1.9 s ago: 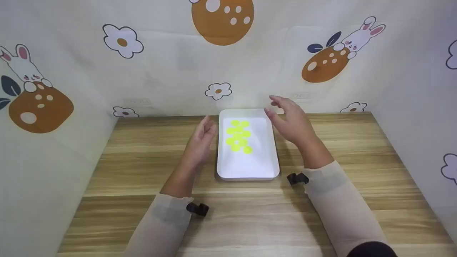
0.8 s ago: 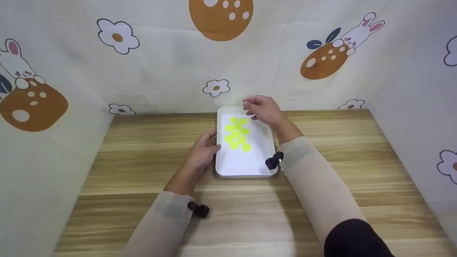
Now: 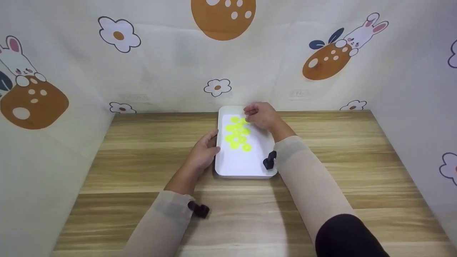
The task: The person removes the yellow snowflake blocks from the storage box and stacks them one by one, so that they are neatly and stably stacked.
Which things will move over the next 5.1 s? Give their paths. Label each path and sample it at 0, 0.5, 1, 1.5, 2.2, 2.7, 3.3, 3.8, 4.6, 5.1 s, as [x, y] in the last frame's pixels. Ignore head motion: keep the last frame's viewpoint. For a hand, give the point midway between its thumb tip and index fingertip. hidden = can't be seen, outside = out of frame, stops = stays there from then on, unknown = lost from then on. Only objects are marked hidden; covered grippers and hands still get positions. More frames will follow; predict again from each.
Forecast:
yellow snowflake block: [245, 122] [245, 121] [245, 120] [245, 117] [241, 108] [262, 102] [291, 111] [293, 118] [290, 127] [291, 127]
right hand: [243, 118] [243, 121] [244, 121] [243, 119] [241, 108] [262, 101] [290, 112] [293, 118] [293, 126] [296, 125]

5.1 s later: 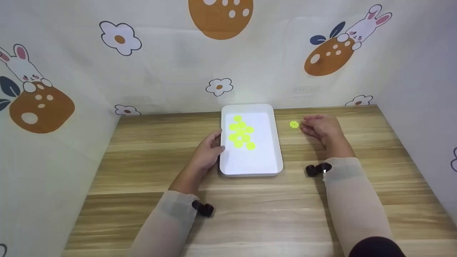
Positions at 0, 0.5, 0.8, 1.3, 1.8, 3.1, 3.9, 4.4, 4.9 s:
yellow snowflake block: [249, 129] [249, 129] [249, 129] [249, 129] [249, 129] [248, 130] [248, 130] [245, 126] [250, 113]
right hand: [300, 122] [281, 113] [260, 110] [248, 115] [246, 125] [250, 132] [248, 133] [246, 126] [249, 112]

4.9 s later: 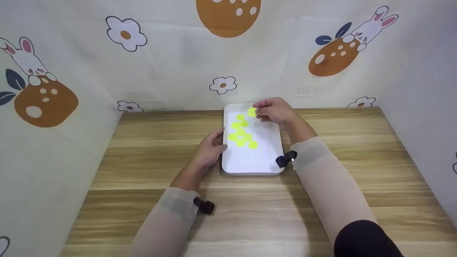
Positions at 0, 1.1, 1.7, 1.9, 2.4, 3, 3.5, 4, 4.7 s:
yellow snowflake block: [253, 112] [293, 115] [299, 121] [298, 123] stops
right hand: [252, 111] [293, 115] [300, 122] [300, 123] [300, 124] [301, 124] [292, 115] [263, 111] [246, 133]

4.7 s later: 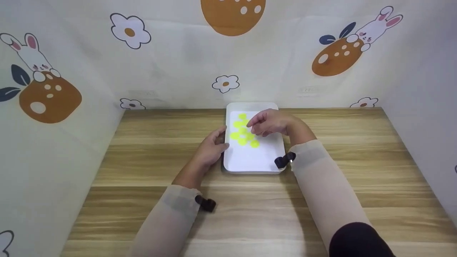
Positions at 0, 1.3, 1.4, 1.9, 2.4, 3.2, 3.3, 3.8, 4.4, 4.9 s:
yellow snowflake block: [255, 144] [255, 143] [255, 141] [254, 137] [258, 115] [292, 113] [296, 114] [302, 118] [300, 123] [299, 124]
right hand: [248, 132] [255, 145] [255, 144] [250, 134] [256, 114] [291, 112] [295, 112] [303, 119] [302, 123] [303, 123]

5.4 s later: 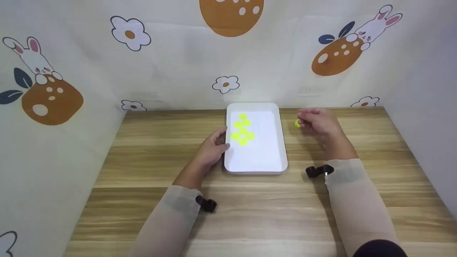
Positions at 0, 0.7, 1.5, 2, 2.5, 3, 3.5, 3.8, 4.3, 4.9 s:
yellow snowflake block: [250, 136] [250, 136] [250, 136] [249, 136] [249, 134] [248, 131] [255, 112] [275, 108] [295, 112] [301, 120]
right hand: [294, 116] [258, 110] [246, 127] [249, 136] [249, 137] [247, 129] [254, 111] [273, 107] [295, 111] [302, 121]

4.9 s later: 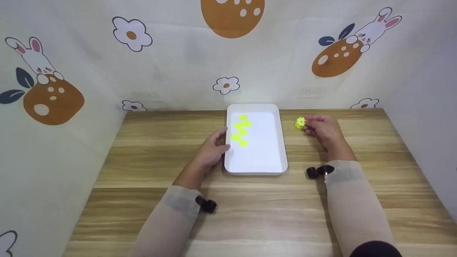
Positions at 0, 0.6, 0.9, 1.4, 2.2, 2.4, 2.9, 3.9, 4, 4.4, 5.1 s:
right hand: [302, 122] [302, 124] [303, 123] [293, 115] [252, 105] [247, 106] [244, 114] [245, 126] stops

